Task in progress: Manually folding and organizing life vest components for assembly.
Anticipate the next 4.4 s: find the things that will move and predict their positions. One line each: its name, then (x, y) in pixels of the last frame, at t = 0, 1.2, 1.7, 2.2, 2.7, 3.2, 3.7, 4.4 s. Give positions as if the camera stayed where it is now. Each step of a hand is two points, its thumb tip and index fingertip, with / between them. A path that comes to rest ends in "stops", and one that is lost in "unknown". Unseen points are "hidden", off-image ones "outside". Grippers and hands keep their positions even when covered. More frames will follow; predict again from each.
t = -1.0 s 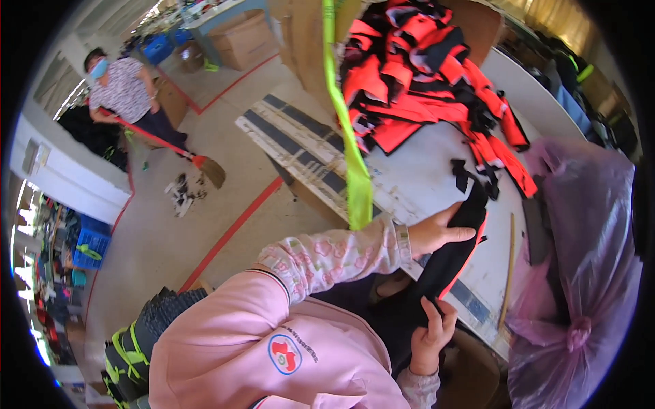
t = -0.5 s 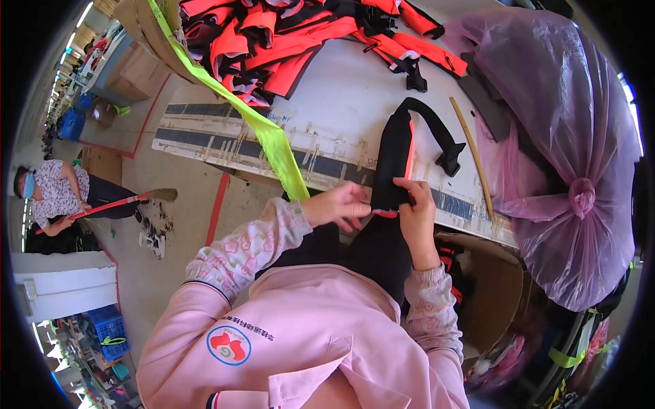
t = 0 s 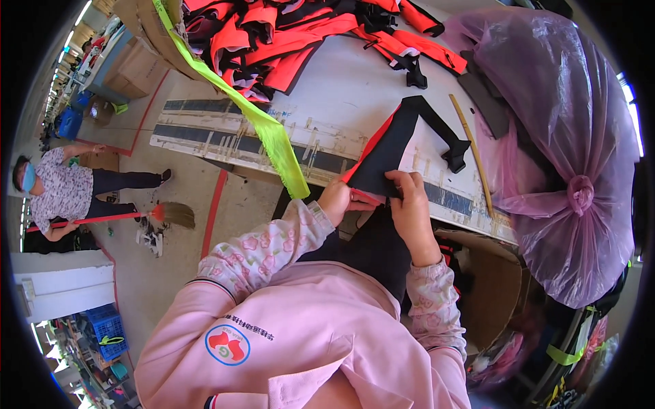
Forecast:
black and orange fabric sleeve with buckle strap: (387, 153) (372, 154) (369, 157) (377, 156) (375, 160) (378, 163) (380, 166) (390, 171)
long wooden stick: (474, 153) (474, 153) (474, 153) (474, 153) (474, 153) (476, 149) (484, 175) (401, 263)
left hand: (359, 174)/(374, 177) (358, 191)/(370, 202) (361, 195)/(372, 202) (366, 209)/(377, 208) (371, 197)/(380, 203) (372, 200)/(382, 206) (376, 199)/(387, 204) (381, 207)/(390, 213)
right hand: (399, 198)/(392, 176) (383, 201)/(379, 169) (373, 214)/(379, 178) (353, 164)/(377, 134) (355, 160)/(377, 132) (493, 207)/(497, 194) (489, 230)/(487, 235) (414, 305)/(404, 309)

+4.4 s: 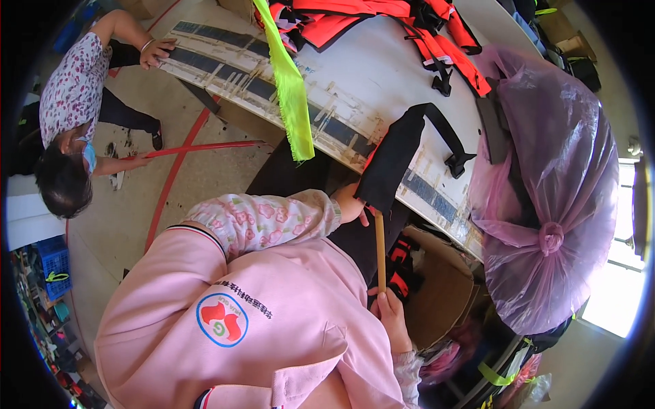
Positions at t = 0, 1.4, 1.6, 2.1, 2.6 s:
black and orange fabric sleeve with buckle strap: (391, 158) (392, 153) (390, 151) (392, 63) (393, 148)
long wooden stick: (381, 248) (382, 208) (379, 207) (403, 216) (466, 181)
left hand: (373, 190)/(379, 198) (378, 200)/(378, 205) (376, 199)/(377, 206) (386, 110)/(392, 122) (373, 187)/(376, 198)
right hand: (384, 293)/(373, 294) (383, 216)/(371, 222) (377, 212)/(364, 220) (405, 265)/(404, 264) (480, 198)/(482, 196)

